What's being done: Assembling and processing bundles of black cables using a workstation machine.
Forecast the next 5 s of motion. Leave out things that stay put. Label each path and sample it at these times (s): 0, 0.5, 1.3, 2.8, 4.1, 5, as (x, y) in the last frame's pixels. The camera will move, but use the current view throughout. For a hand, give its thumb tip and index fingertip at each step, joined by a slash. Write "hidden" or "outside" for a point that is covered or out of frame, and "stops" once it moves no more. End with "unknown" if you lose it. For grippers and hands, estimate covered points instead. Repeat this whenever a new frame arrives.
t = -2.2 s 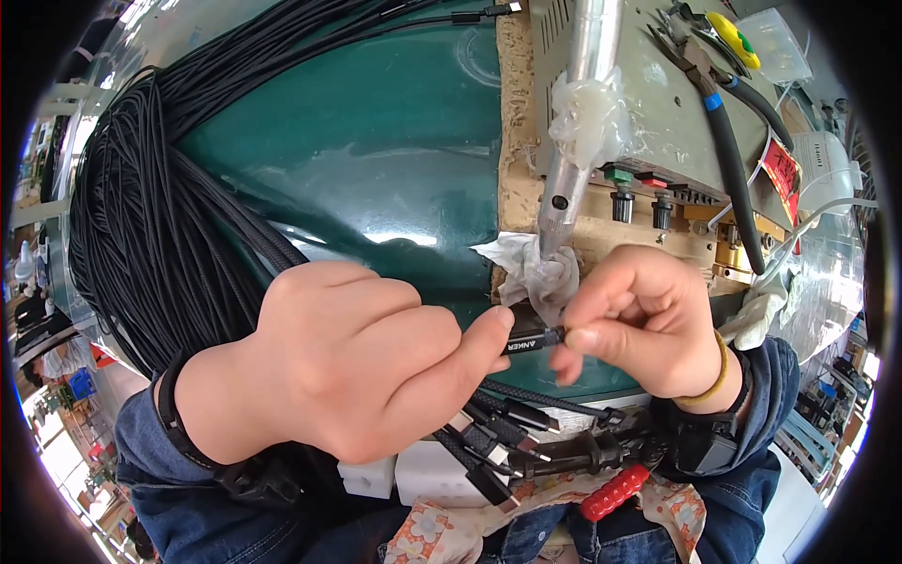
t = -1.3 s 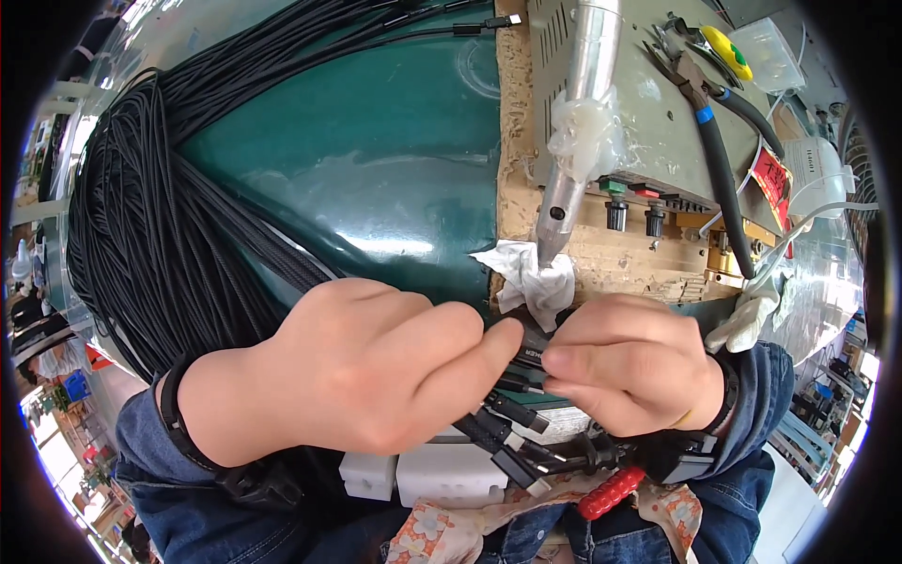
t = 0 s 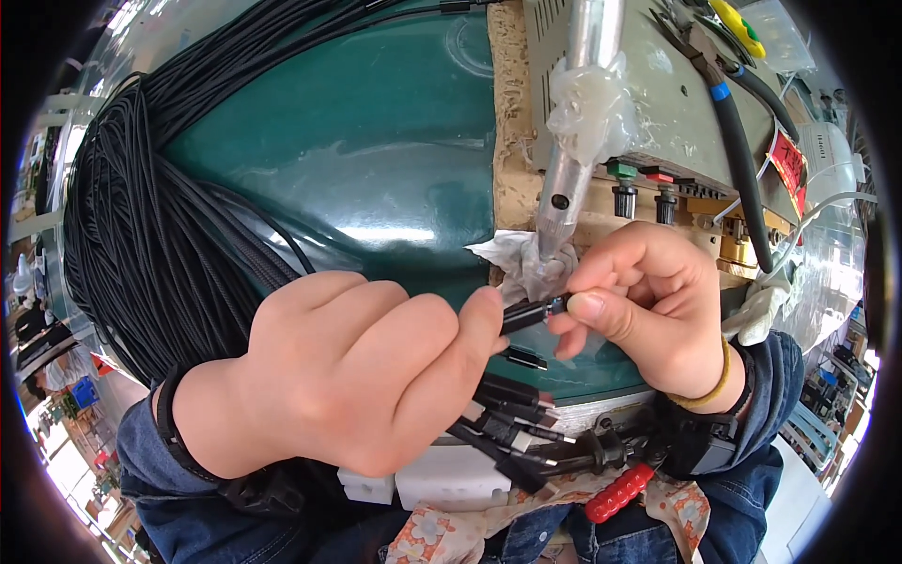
bundle of black USB cables: (496, 398) (490, 399) (503, 353) (497, 373) (505, 365) (492, 371)
left hand: (452, 330)/(470, 288) (463, 356)/(493, 304) (455, 322)/(476, 265) (459, 346)/(475, 302) (444, 327)/(488, 275) (467, 334)/(491, 290)
right hand: (574, 305)/(574, 282) (562, 343)/(563, 326) (557, 286)/(557, 271) (558, 383)/(555, 371) (575, 295)/(572, 271) (544, 360)/(547, 358)

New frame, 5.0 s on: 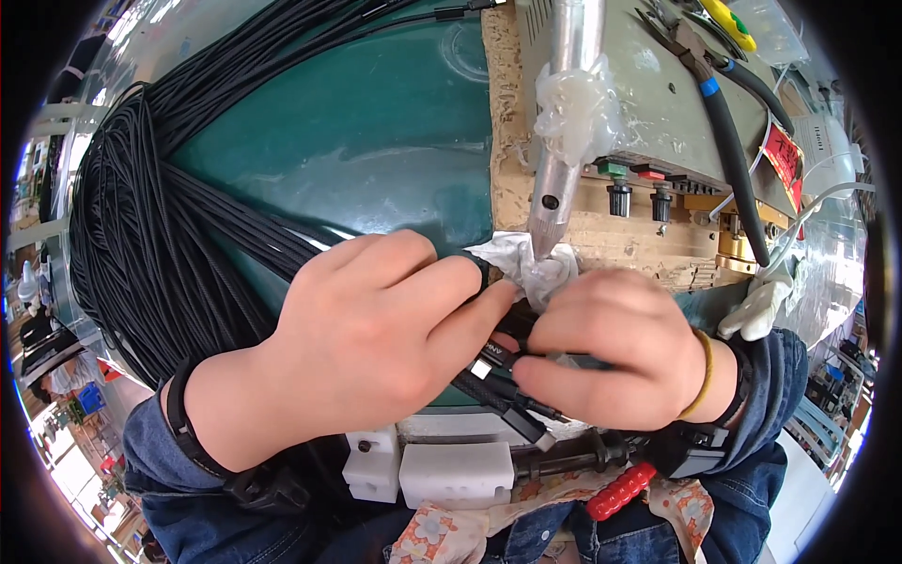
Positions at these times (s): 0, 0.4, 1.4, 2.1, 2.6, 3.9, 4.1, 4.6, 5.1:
bundle of black USB cables: (493, 369) (500, 347) (488, 380) (511, 371) (507, 375) (500, 383) (499, 374) (512, 376) (518, 377)
left hand: (469, 335)/(491, 290) (446, 309)/(467, 269) (453, 338)/(462, 303) (428, 382)/(468, 331) (432, 368)/(479, 318) (463, 350)/(486, 305) (475, 366)/(504, 304) (456, 384)/(486, 349) (451, 362)/(488, 324)
right hand: (544, 358)/(546, 355) (551, 286)/(552, 265) (559, 323)/(552, 299) (552, 384)/(545, 366) (545, 352)/(545, 325) (568, 347)/(567, 307) (590, 411)/(596, 384) (540, 383)/(540, 357) (563, 363)/(570, 342)

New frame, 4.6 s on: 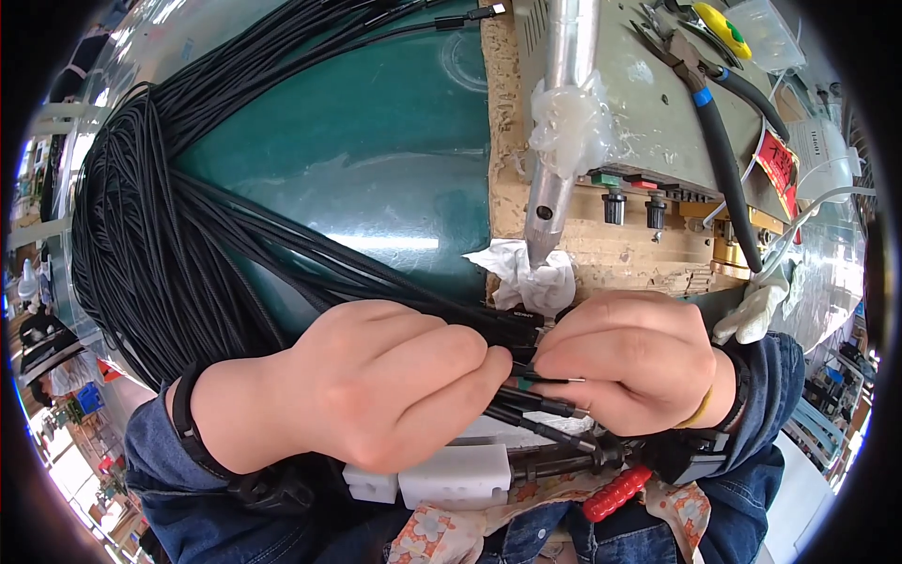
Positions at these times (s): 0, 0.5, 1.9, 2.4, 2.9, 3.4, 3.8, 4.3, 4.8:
bundle of black USB cables: (510, 378) (516, 379) (512, 377) (511, 342) (508, 332) (514, 351) (515, 348) (497, 330) (502, 333)
left hand: (456, 386)/(485, 352) (451, 365)/(487, 327) (447, 357)/(478, 308) (446, 339)/(475, 291) (445, 312)/(468, 265) (449, 329)/(478, 295) (493, 365)/(514, 326) (468, 313)/(480, 270) (468, 322)/(485, 274)
right hand: (538, 385)/(537, 359) (560, 366)/(566, 345) (580, 332)/(570, 318) (546, 312)/(546, 296) (554, 272)/(545, 284) (569, 309)/(559, 308) (563, 359)/(574, 346) (560, 272)/(558, 247) (565, 297)/(565, 272)

